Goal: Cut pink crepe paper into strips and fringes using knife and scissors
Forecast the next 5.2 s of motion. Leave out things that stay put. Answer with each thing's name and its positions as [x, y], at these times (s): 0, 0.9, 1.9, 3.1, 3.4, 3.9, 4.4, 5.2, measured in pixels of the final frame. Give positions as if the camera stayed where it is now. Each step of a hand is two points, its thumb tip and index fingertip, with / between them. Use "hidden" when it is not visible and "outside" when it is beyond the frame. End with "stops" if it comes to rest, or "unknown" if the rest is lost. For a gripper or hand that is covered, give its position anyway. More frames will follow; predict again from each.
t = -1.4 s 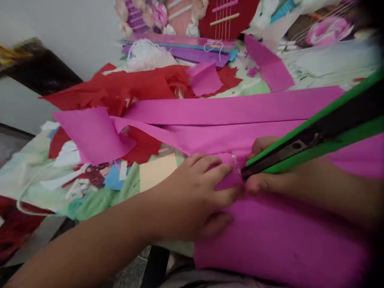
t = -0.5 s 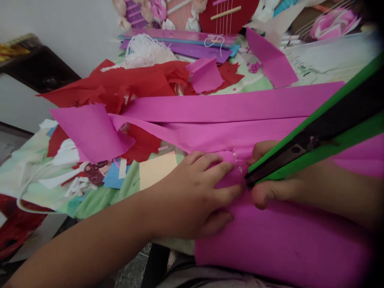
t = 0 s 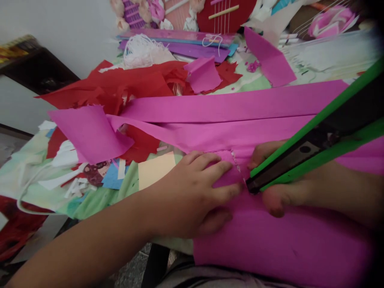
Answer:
green utility knife: [324, 132] [328, 128] [337, 125] hidden [353, 118] [325, 130] [380, 120] [346, 133]
left hand: [228, 214]/[239, 190] [228, 214]/[240, 189] [227, 212]/[243, 203] [226, 218]/[245, 206] [224, 221]/[246, 207] [224, 222]/[245, 208] [221, 221]/[246, 207] [222, 223]/[248, 206]
right hand: [256, 209]/[262, 190] [245, 211]/[261, 184] [256, 231]/[265, 194] [262, 167]/[268, 168] [247, 196]/[260, 190] [245, 199]/[255, 193] [249, 195]/[261, 185] [250, 207]/[258, 197]

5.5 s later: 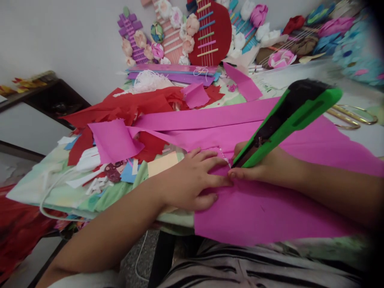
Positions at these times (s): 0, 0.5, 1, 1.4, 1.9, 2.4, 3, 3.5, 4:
green utility knife: [283, 122] [280, 119] [287, 123] [281, 121] [282, 124] [289, 112] [275, 105] [286, 132] [275, 134]
left hand: [214, 195]/[232, 184] [214, 195]/[234, 185] [213, 196]/[233, 184] [213, 195]/[231, 185] [212, 196]/[228, 186] [214, 195]/[232, 184] [209, 198]/[231, 184] [221, 208]/[236, 186] [219, 207]/[233, 188]
right hand: [230, 175]/[237, 169] [232, 177]/[242, 173] [230, 181]/[240, 173] [234, 183]/[245, 174] [231, 183]/[234, 175] [234, 163]/[243, 164] [246, 150]/[255, 153] [238, 183]/[242, 179] [234, 186]/[234, 178]

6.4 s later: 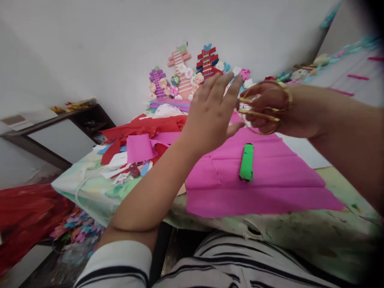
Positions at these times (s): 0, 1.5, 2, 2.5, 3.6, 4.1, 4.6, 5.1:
green utility knife: [247, 162] [250, 155] [252, 151] [255, 145] [253, 114] [283, 129] [309, 142] [331, 153]
gold-handled scissors: [261, 110] hidden hidden outside [298, 108] [305, 110] [320, 112] [220, 147]
left hand: [243, 122]/[247, 84] [258, 179]/[244, 166] [283, 148]/[261, 146] [245, 133]/[237, 139] [236, 117]/[236, 117] [349, 140]/[346, 140] [288, 218]/[291, 224] [223, 196]/[213, 182]

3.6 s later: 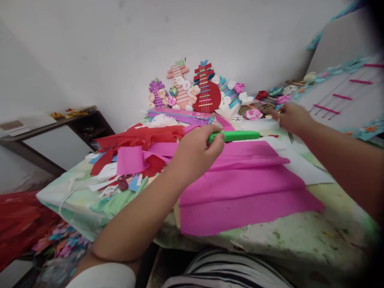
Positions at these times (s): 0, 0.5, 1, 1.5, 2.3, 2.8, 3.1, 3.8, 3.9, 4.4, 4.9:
green utility knife: [235, 136] [269, 150] [297, 162] [320, 171] stops
gold-handled scissors: [286, 126] [287, 130] [290, 136] [210, 161] [211, 162] [209, 173] stops
left hand: [221, 136]/[222, 136] [336, 160]/[334, 159] [276, 245]/[279, 252] [210, 215]/[202, 199] [209, 216]/[202, 198] [209, 216]/[205, 197] [213, 224]/[206, 201] [217, 229]/[208, 198] [217, 229]/[208, 198] [220, 234]/[208, 195] [221, 235]/[207, 194]

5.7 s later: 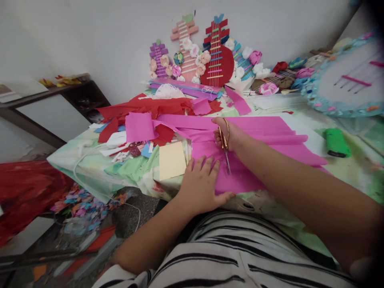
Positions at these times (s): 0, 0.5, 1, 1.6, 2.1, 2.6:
gold-handled scissors: [225, 145] [225, 144] [227, 141] [225, 146] [224, 151] [224, 153]
left hand: [233, 194]/[218, 162] [232, 192]/[218, 162] [234, 195]/[218, 162] [234, 195]/[219, 161] [226, 184]/[218, 162] [222, 183]/[218, 162]
right hand: [212, 120]/[216, 130] [213, 120]/[216, 130] [218, 117]/[220, 128] [212, 121]/[216, 132] [210, 129]/[212, 137] [208, 127]/[213, 139]

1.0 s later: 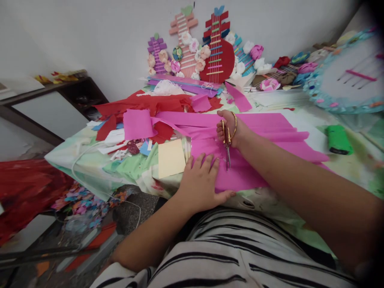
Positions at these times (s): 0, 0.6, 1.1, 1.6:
gold-handled scissors: [227, 138] [225, 144] [224, 149] [224, 151]
left hand: [234, 193]/[218, 160] [234, 193]/[219, 159] [226, 182]/[218, 159] [222, 180]/[218, 160]
right hand: [218, 114]/[220, 125] [212, 118]/[216, 129] [210, 126]/[212, 134] [208, 124]/[213, 136]

